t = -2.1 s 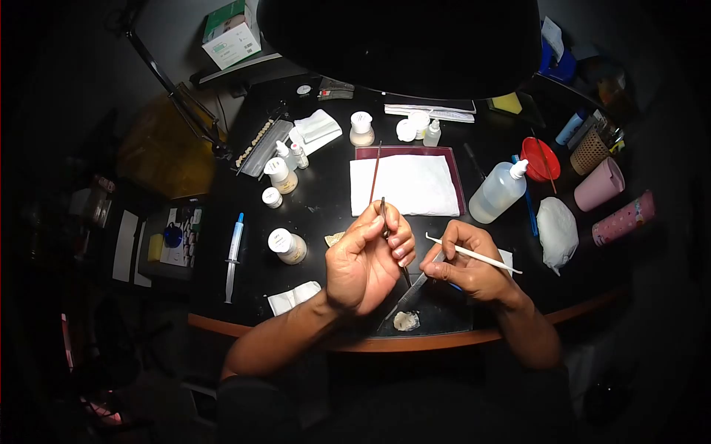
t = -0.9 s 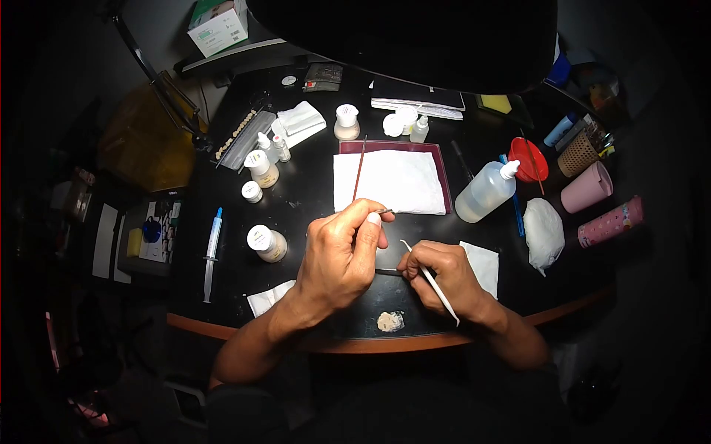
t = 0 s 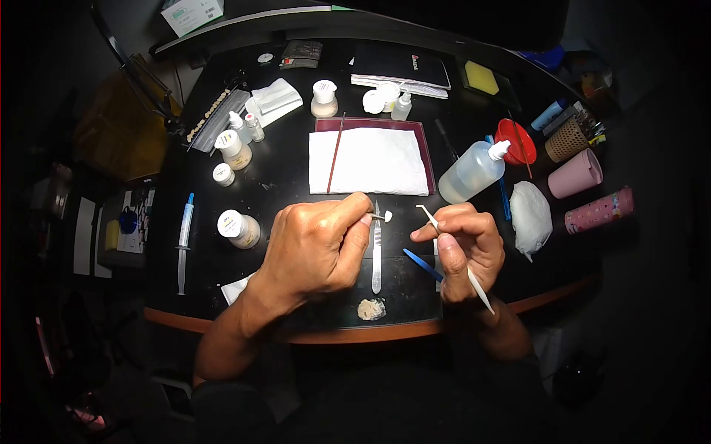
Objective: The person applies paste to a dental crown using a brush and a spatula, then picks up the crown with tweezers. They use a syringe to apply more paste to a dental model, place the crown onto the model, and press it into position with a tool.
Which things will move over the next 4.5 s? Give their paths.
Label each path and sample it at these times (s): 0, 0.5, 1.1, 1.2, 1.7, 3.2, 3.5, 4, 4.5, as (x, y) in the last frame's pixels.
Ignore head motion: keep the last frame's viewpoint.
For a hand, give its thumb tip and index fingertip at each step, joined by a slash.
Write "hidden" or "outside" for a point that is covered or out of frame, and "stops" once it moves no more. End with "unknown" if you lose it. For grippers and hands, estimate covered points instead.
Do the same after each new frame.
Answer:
white double-ended dental applicator: (460, 261) (472, 266) (479, 270) (469, 270) (466, 271) (398, 342) stops
metal locking tweezers: (375, 216) (389, 221) (392, 227) (394, 228) (396, 230) (373, 196) stops
small white dental crown: (388, 215) (401, 224) (404, 231) (405, 232) (406, 232) (383, 194) (384, 197) stops
left hand: (356, 219)/(359, 221) (371, 226)/(389, 206) (376, 231)/(396, 212) (378, 232)/(396, 215) (387, 230)/(397, 219) (359, 202)/(363, 190) (359, 204)/(364, 192) stops
right hand: (441, 237)/(442, 219) (449, 252)/(457, 232) (444, 253)/(456, 240) (439, 255)/(448, 248) (438, 255)/(454, 250) (389, 333)/(386, 329) stops

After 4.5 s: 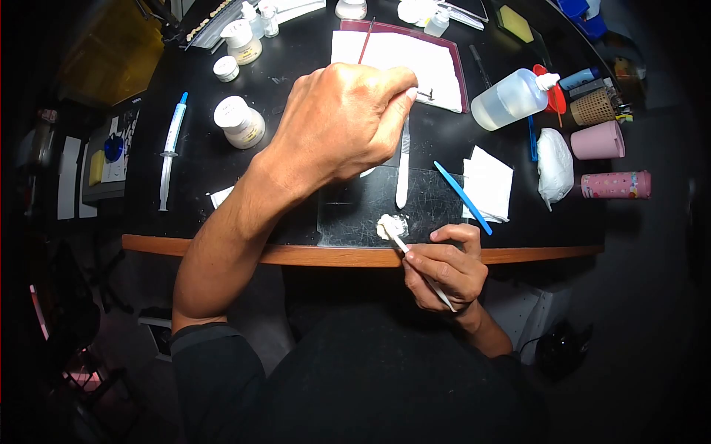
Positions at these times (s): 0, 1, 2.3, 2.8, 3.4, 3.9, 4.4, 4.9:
white double-ended dental applicator: (421, 270) (516, 234) (508, 193) (503, 195) stops
metal locking tweezers: (421, 93) (438, 103) (446, 128) stops
small white dental crown: (433, 94) (449, 107) (457, 128) stops
left hand: (406, 97)/(407, 87) (425, 103)/(445, 91) (429, 126)/(453, 118) (430, 128)/(451, 119) (427, 130)/(448, 118) stops
right hand: (412, 260)/(410, 255) (495, 214)/(513, 203) (480, 168)/(502, 164) (473, 170)/(496, 166) (474, 174)/(498, 167) (473, 175)/(497, 171) stops

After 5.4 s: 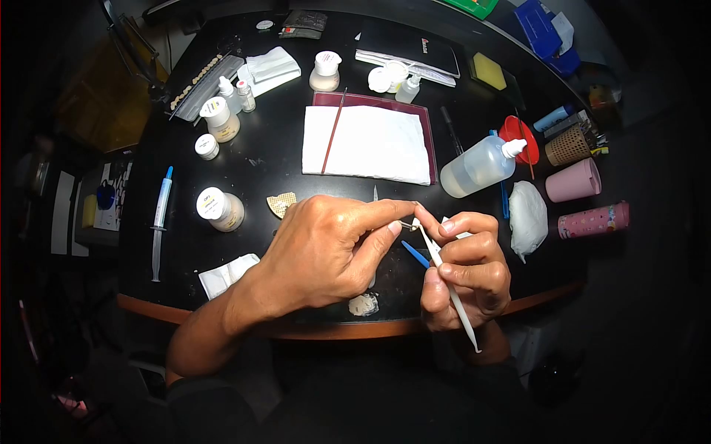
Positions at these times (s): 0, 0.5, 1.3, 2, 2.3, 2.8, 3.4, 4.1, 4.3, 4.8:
white double-ended dental applicator: (451, 289) (451, 290) (463, 290) (452, 284) (450, 285) (449, 284) (450, 284) (391, 336) stops
metal locking tweezers: (404, 224) (404, 224) (407, 233) (410, 226) (409, 225) (409, 225) (410, 226) (387, 184) (388, 187) (391, 189)
small white dental crown: (416, 223) (415, 224) (417, 231) (420, 220) (420, 219) (419, 218) (420, 219) (397, 178) (398, 181) (400, 183)
left hand: (383, 227)/(409, 213) (389, 227)/(415, 213) (395, 236)/(410, 219) (392, 233)/(408, 226) (395, 232)/(412, 224) (393, 232)/(412, 221) (393, 232)/(411, 221) (371, 195)/(370, 189) stops
right hand: (425, 267)/(443, 267) (426, 272)/(445, 269) (435, 271)/(458, 269) (428, 270)/(448, 264) (425, 267)/(446, 265) (422, 266)/(442, 267) (424, 265)/(444, 264) (375, 321)/(378, 322) stops

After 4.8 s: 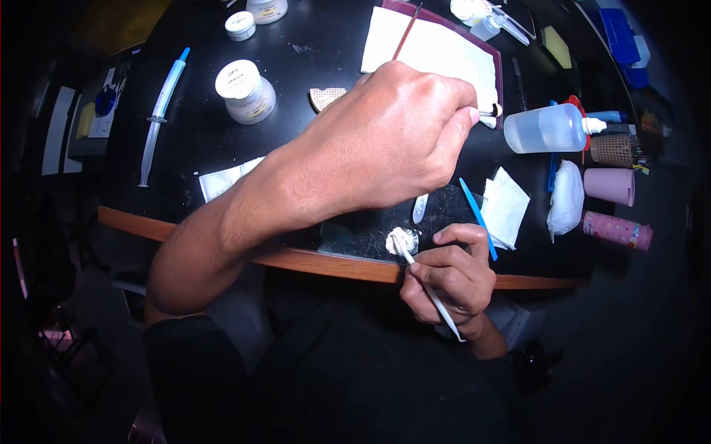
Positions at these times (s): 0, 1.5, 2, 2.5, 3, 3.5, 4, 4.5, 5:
white double-ended dental applicator: (429, 289) (554, 228) (546, 225) (546, 227) (548, 227) (543, 222) stops
metal locking tweezers: (485, 113) (502, 139) stops
small white dental crown: (499, 110) (518, 135) stops
left hand: (465, 114)/(460, 110) (498, 145)/(504, 145) (498, 145)/(503, 148) (497, 146)/(504, 146) (500, 146)/(504, 152) (501, 146)/(502, 154) unknown
right hand: (415, 270)/(420, 271) (528, 202)/(556, 201) (521, 191)/(546, 198) (520, 192)/(546, 198) (523, 195)/(549, 201) (517, 186)/(540, 194) stops

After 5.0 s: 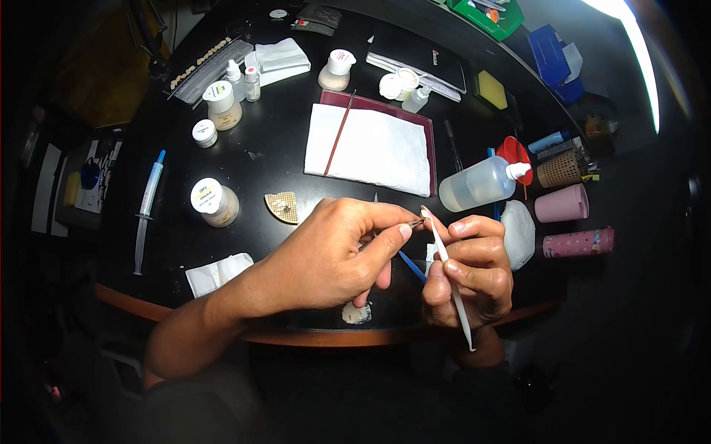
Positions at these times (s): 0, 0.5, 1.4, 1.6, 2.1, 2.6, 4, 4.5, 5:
white double-ended dental applicator: (453, 282) (465, 280) (485, 265) (482, 252) (400, 262) (404, 261) (439, 250) (443, 251) (445, 255)
flat metal scalpel: (375, 198) (375, 198) (375, 198) (375, 198) (375, 198) (386, 238) (373, 297) (382, 303) (386, 308)
metal locking tweezers: (413, 224) (414, 226) (380, 195) (384, 195) (385, 185) (345, 185) (371, 211) (381, 217) (384, 230)
small white dental crown: (425, 213) (428, 219) (393, 188) (398, 189) (399, 185) (379, 144) (377, 128) (386, 131) (390, 145)
left hand: (408, 231)/(421, 231) (409, 233)/(423, 228) (385, 198)/(389, 202) (386, 199)/(395, 199) (379, 189)/(385, 179) (355, 156)/(383, 162) (360, 156)/(379, 163) (366, 159)/(387, 168) (377, 170)/(383, 196)
right hand: (427, 258)/(445, 263) (441, 264)/(464, 258) (470, 242)/(481, 231) (456, 224)/(453, 217) (366, 260)/(395, 255) (381, 252)/(399, 251) (395, 255)/(423, 244) (397, 262)/(427, 248) (397, 269)/(428, 253)

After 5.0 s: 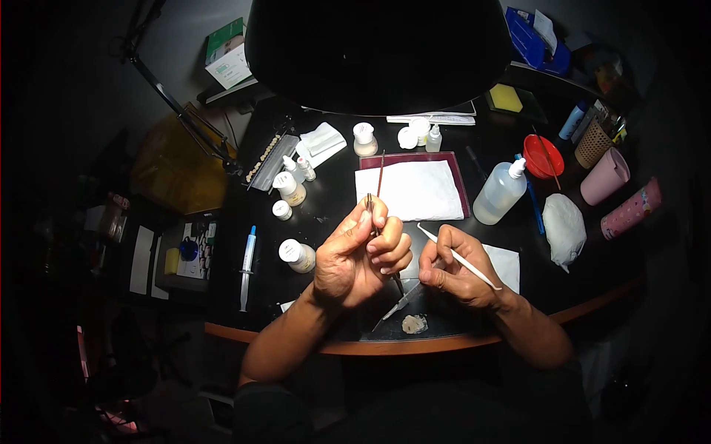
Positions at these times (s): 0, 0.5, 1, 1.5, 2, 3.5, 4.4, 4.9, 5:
white double-ended dental applicator: (460, 259) (455, 262) (456, 260) (462, 255) (446, 267) stops
flat metal scalpel: (403, 301) (401, 301) (399, 297) (409, 278) (403, 264) stops
metal locking tweezers: (380, 244) (384, 244) (388, 241) (382, 209) (393, 219) (371, 256) (396, 231) stops
small white dental crown: (369, 194) (376, 200) (381, 201) (395, 204) (405, 218) (393, 215) (408, 219) (418, 229) (418, 229)
left hand: (365, 211)/(374, 225) (370, 214)/(381, 228) (372, 218)/(388, 230) (383, 216)/(389, 219) (389, 223)/(396, 216) (378, 220)/(407, 251) (396, 227)/(413, 243) (404, 239)/(414, 231) (404, 240)/(413, 231)
right hand: (420, 276)/(447, 260) (416, 280)/(442, 265) (417, 276)/(443, 263) (427, 260)/(446, 259) (429, 265)/(437, 264) (427, 268)/(435, 265) (431, 268)/(433, 266) stops

